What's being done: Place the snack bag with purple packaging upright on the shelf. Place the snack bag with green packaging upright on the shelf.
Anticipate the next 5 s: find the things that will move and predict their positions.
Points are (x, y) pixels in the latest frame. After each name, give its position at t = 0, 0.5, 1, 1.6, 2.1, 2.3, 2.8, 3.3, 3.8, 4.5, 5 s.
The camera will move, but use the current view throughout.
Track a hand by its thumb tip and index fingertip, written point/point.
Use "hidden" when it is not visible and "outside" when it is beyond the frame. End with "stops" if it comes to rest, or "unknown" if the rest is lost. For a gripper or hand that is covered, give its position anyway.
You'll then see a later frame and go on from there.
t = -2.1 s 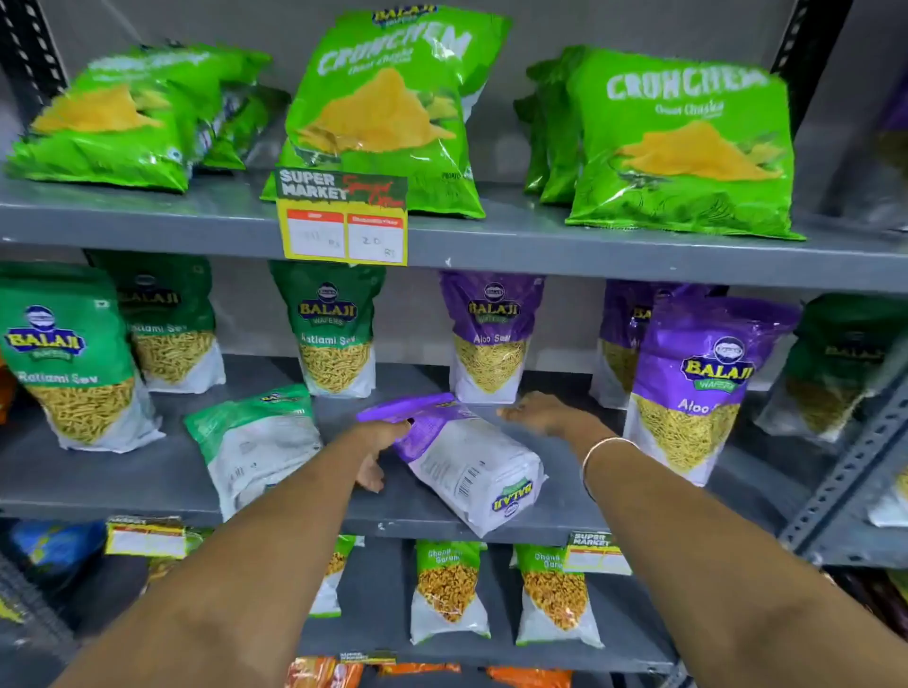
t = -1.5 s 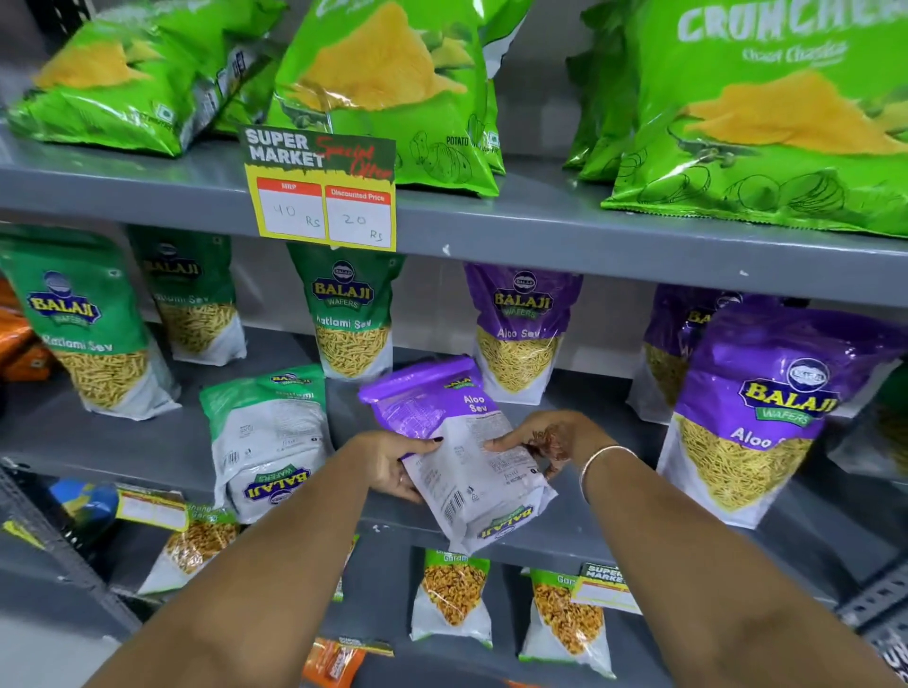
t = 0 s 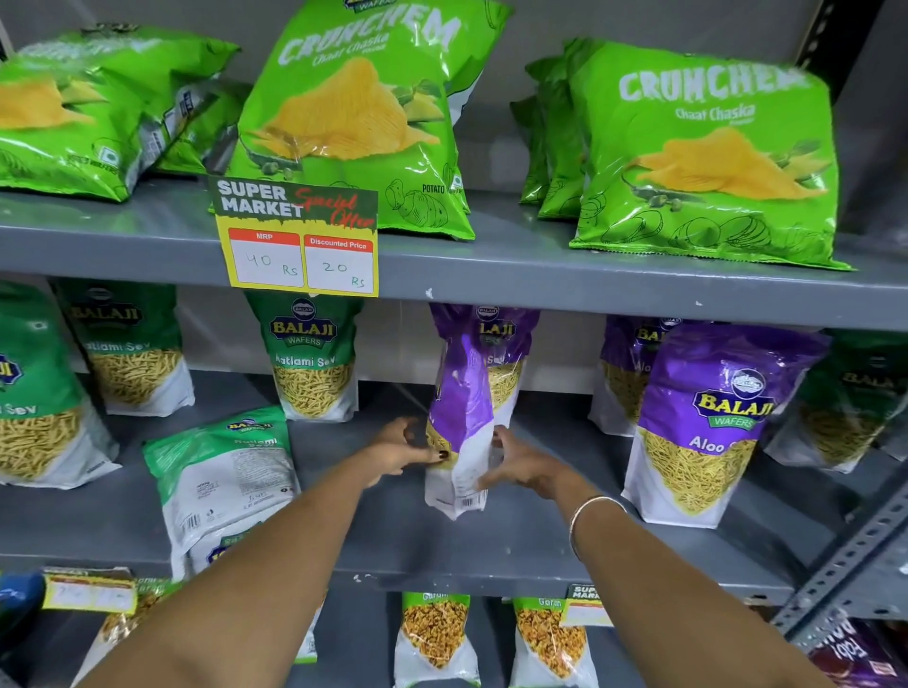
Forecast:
purple Balaji Aloo Sev bag: (461, 411) (475, 408) (482, 407) (483, 403) (490, 404) (491, 404) (524, 408) stops
green Balaji Ratlami Sev bag: (224, 487) (224, 487) (224, 487) (224, 487) (224, 487) (224, 487) (230, 496) (200, 494) (193, 426) (266, 397) (264, 403)
left hand: (442, 457)/(420, 423) (447, 459)/(438, 416) (448, 453)/(429, 426) (462, 465)/(442, 430) (474, 467)/(449, 432) (455, 471)/(428, 431) (206, 456)/(181, 462) (189, 483)/(184, 495) (169, 446)/(180, 438) (212, 457)/(233, 427) (230, 457)/(240, 424)
right hand: (470, 491)/(479, 444) (482, 479)/(496, 439) (493, 475)/(496, 434) (505, 467)/(505, 436) (512, 466)/(509, 437) (526, 492)/(545, 495) (318, 458)/(336, 465) (242, 487)/(253, 489) (230, 474)/(269, 452) (281, 462)/(330, 432) (274, 478)/(295, 437)

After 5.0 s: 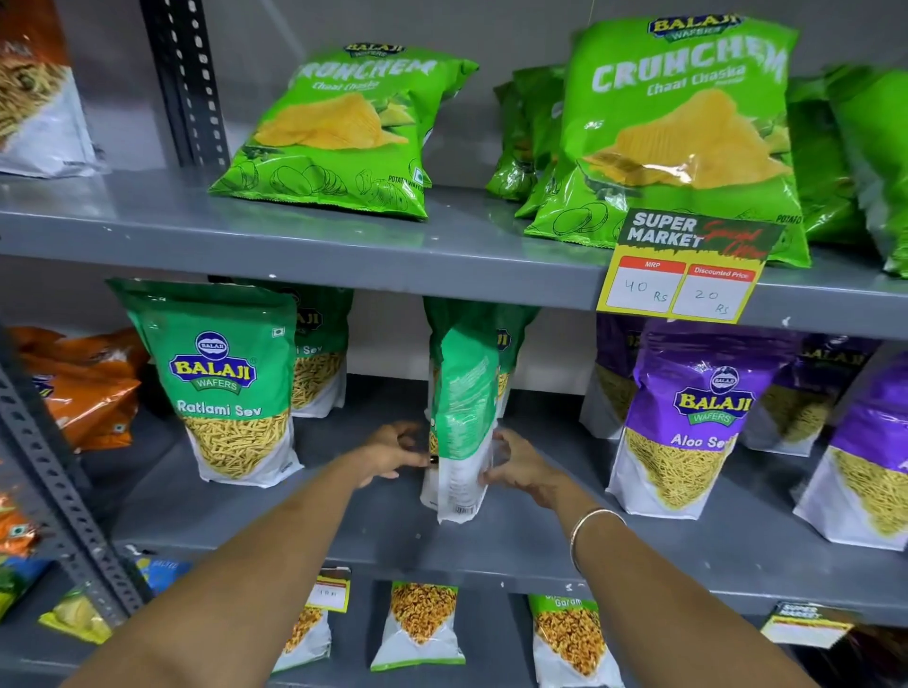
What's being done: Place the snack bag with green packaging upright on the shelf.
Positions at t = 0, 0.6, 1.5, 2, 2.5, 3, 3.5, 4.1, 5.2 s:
green Balaji Ratlami Sev bag: (463, 411) (473, 411) (483, 407) stops
green Balaji Ratlami Sev bag: (218, 383) (218, 383) (218, 383) (218, 383) (218, 383) (218, 383) (265, 383) (247, 402) (242, 407)
left hand: (433, 463)/(422, 430) (444, 469)/(437, 431) (446, 466)/(429, 427) (454, 468)/(426, 435) (408, 473)/(392, 463) (208, 454)/(178, 442) (219, 460)/(213, 437) (209, 485)/(206, 457) (197, 495)/(196, 459)
right hand: (475, 486)/(479, 445) (485, 478)/(487, 439) (497, 470)/(502, 429) (494, 463)/(498, 423) (501, 505)/(527, 522) (303, 463)/(335, 440) (239, 457)/(271, 418) (216, 480)/(254, 446) (212, 486)/(260, 449)

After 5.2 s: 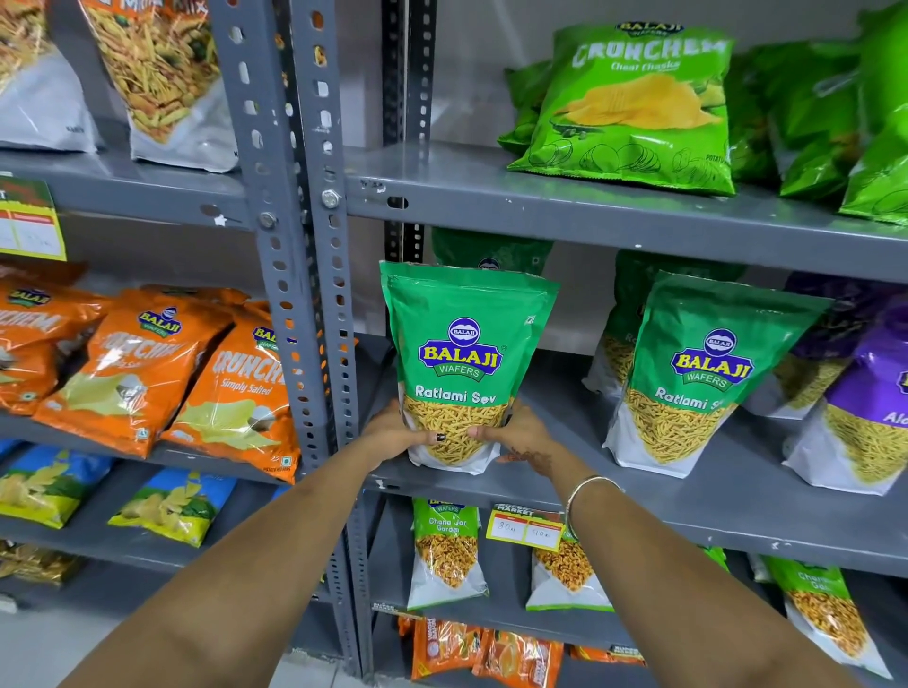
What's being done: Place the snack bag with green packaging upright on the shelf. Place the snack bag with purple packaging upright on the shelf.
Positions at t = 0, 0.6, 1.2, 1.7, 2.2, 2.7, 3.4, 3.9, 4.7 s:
purple Balaji Aloo Sev bag: (861, 404) (861, 404) (861, 404) (861, 404) (861, 404) (861, 404) (861, 404) (858, 392) (876, 424)
green Balaji Ratlami Sev bag: (695, 376) (695, 376) (691, 372) (692, 399) (688, 401) (690, 401) (683, 398) stops
green Balaji Ratlami Sev bag: (461, 366) (432, 379) stops
left hand: (441, 440)/(417, 410) (489, 467)/(449, 483) (652, 435)/(621, 410) (657, 463)/(623, 437) (656, 463)/(620, 436) (665, 467)/(617, 433) (897, 466)/(832, 424) (859, 453)/(820, 428) (892, 485)/(829, 454)
right hand: (466, 433)/(485, 404) (599, 461)/(622, 458) (705, 445)/(679, 416) (701, 466)/(682, 437) (700, 468)/(682, 439) (699, 468)/(683, 436) outside outside outside

